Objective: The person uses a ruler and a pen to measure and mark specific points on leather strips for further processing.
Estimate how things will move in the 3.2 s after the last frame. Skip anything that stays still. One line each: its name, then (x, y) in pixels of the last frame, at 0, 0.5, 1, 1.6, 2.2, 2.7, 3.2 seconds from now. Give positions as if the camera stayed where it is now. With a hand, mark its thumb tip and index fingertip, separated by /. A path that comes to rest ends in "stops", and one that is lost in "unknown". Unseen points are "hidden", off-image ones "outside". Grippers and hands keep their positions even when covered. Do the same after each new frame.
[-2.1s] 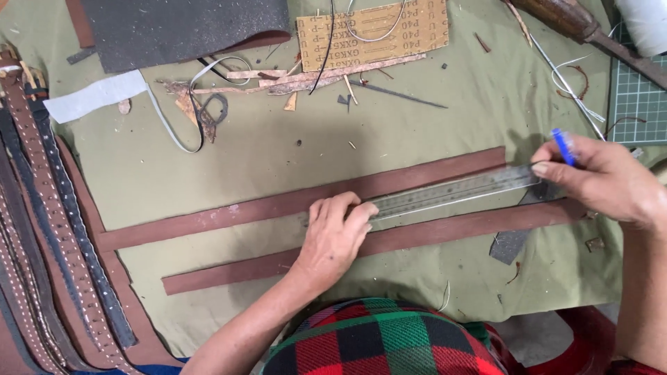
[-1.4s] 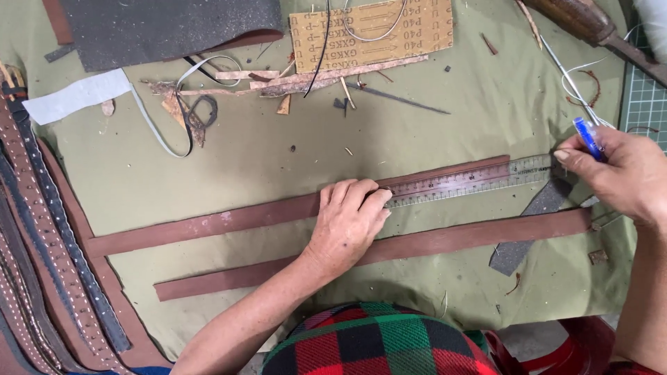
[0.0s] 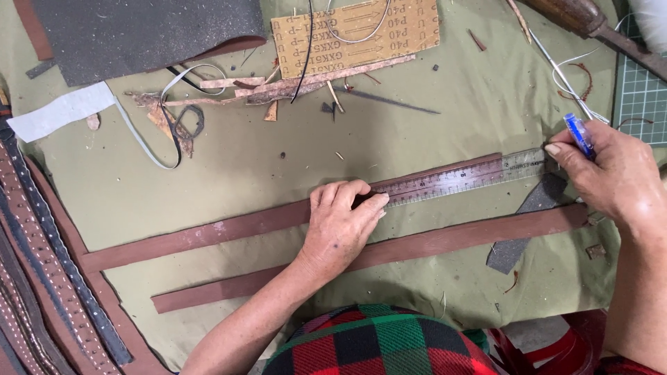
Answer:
blue ballpoint pen: (582, 140) (580, 137) (580, 138) (572, 140) (482, 167) (445, 168) (455, 170)
left hand: (377, 208)/(382, 200) (375, 206)/(387, 198) (376, 215)/(394, 194) (379, 221)/(407, 191) (378, 233)/(408, 191) (382, 227)/(408, 192) (380, 227)/(407, 191)
right hand: (556, 148)/(558, 149) (554, 149)/(560, 150) (553, 147)/(559, 148) (546, 148)/(568, 152) (466, 167)/(464, 167) (430, 167)/(433, 170) (435, 173)/(443, 164)

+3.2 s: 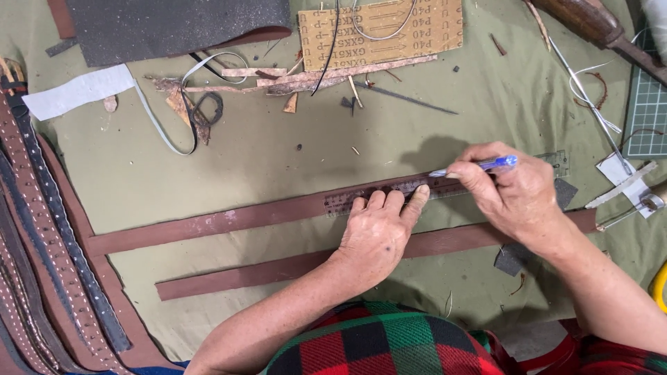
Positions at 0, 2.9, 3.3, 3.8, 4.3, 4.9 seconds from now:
clear plastic ruler: (446, 185) outside stops
blue ballpoint pen: (474, 168) (518, 190) (484, 198) (435, 286) (345, 243) (371, 233)
long brown leather strip: (302, 206) (286, 203) (284, 201) (265, 222) (281, 257) (408, 270)
left hand: (391, 223)/(421, 188) outside (335, 335)/(351, 304) (356, 295)/(348, 306) outside outside
right hand: (454, 169)/(461, 162) (503, 195)/(505, 162) (460, 213)/(472, 213) (399, 277)/(401, 282) (308, 226)/(292, 217) (339, 225)/(337, 162)

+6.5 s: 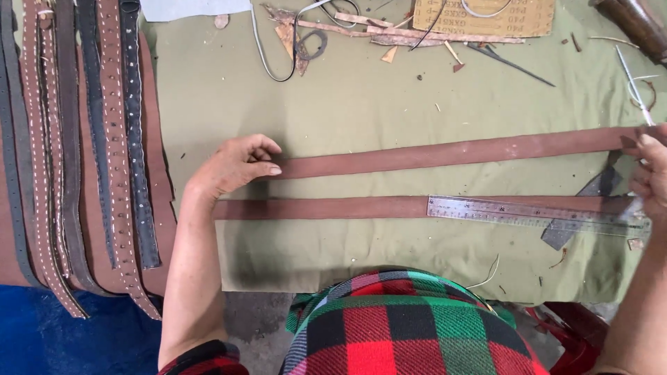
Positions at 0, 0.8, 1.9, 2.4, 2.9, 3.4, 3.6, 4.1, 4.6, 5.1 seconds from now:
clear plastic ruler: (537, 216) (513, 218) (356, 182) (347, 172) stops
blue ballpoint pen: (640, 198) (580, 224) (434, 181) (407, 169) stops
long brown leather strip: (469, 152) (455, 158) stops
left hand: (276, 169)/(278, 156) (294, 217)/(295, 205) (269, 197)/(257, 187) (255, 193)/(251, 183) (256, 189)/(252, 180) (260, 191)/(259, 179) (261, 191)/(259, 178) (263, 190)/(259, 178) stops
right hand: (639, 138)/(638, 135) (556, 226)/(568, 230) (441, 198)/(431, 165) (414, 186)/(402, 156) stops

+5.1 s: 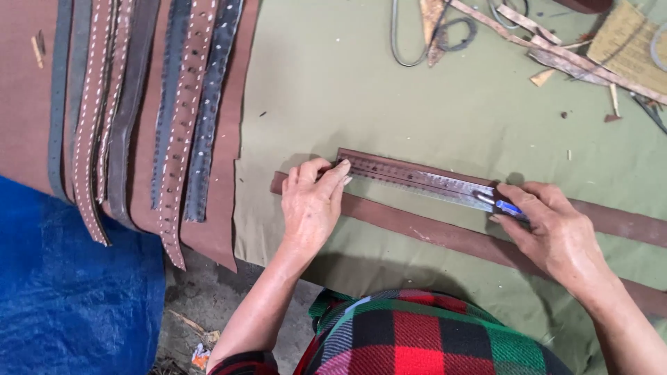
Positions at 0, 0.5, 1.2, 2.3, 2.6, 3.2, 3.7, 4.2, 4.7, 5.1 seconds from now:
blue ballpoint pen: (503, 206) (504, 200) (504, 199) (548, 205) (545, 203) (545, 203) (546, 205) (546, 204) (550, 205) (466, 179)
left hand: (342, 179)/(346, 165) (344, 178)/(346, 164) (345, 176)/(347, 161) (344, 175)/(348, 162) (345, 175)/(348, 162) (345, 175)/(348, 163) (343, 176)/(353, 165) (411, 211)/(413, 176) (423, 224)/(424, 186) (422, 224)/(421, 188)
right hand: (503, 223)/(504, 189) (504, 219)/(505, 181) (502, 217)/(505, 181) (524, 221)/(538, 192) (523, 220)/(537, 194) (523, 219)/(536, 196) (524, 219)/(537, 197) (523, 219)/(536, 196) (526, 210)/(542, 191) (459, 187)/(459, 172)

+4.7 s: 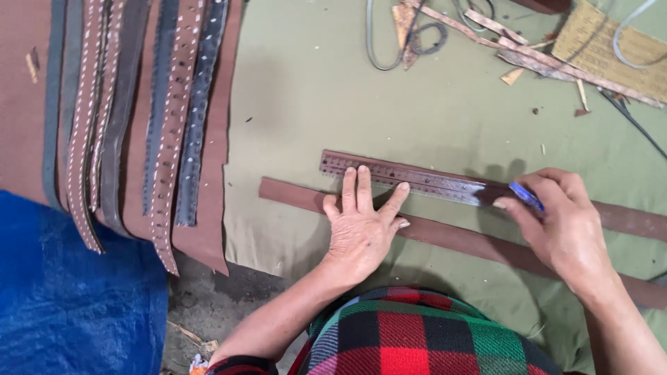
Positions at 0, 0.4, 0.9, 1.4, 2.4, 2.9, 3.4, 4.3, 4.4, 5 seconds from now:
blue ballpoint pen: (526, 198) (441, 175) (358, 161) (354, 159) (421, 165) (481, 173) (525, 181) (576, 187) (581, 187) (537, 208)
left hand: (408, 221)/(406, 185) (407, 222)/(404, 187) (402, 223)/(399, 196) (402, 223)/(397, 201) (403, 223)/(404, 189) (405, 221)/(404, 188) (405, 220)/(405, 188) (404, 220)/(403, 189) (404, 220)/(403, 189) (389, 209)/(392, 186)
right hand: (504, 204)/(519, 185) (435, 182)/(434, 168) (353, 163)/(350, 156) (348, 163)/(346, 154) (407, 161)/(410, 160) (467, 171)/(470, 172) (513, 179)/(511, 181) (561, 181)/(563, 186) (564, 181)/(567, 184) (522, 223)/(538, 186)

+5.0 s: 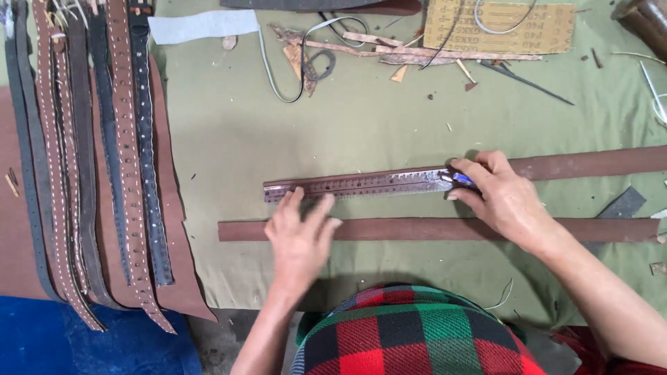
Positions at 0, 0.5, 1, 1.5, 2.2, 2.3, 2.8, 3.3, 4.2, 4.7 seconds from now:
clear plastic ruler: (367, 184) (376, 195) (441, 200) (452, 201) (452, 198) (450, 197) (446, 192) (444, 190) (447, 183) (445, 182)
blue ballpoint pen: (461, 180) (482, 201) (578, 212) (585, 222) (585, 218) (583, 216) (581, 210) (580, 209) (579, 185) (575, 181)
long brown leather strip: (474, 173) (467, 172) (473, 172) (405, 179) (399, 179) stops
left hand: (332, 219)/(326, 198) (274, 188)/(257, 181) (273, 192)/(263, 190) (186, 175)/(169, 159) (324, 207)/(314, 186) (330, 207)/(319, 186) (336, 200)/(330, 182) (338, 196)/(339, 180) stops
right hand: (453, 198)/(455, 161) (474, 210)/(482, 208) (547, 213)/(542, 202) (555, 208)/(552, 202) (556, 204)/(552, 200) (555, 201)/(551, 198) (550, 196)/(546, 193) (547, 193)/(545, 191) (544, 179)/(556, 175) (543, 177)/(556, 174)

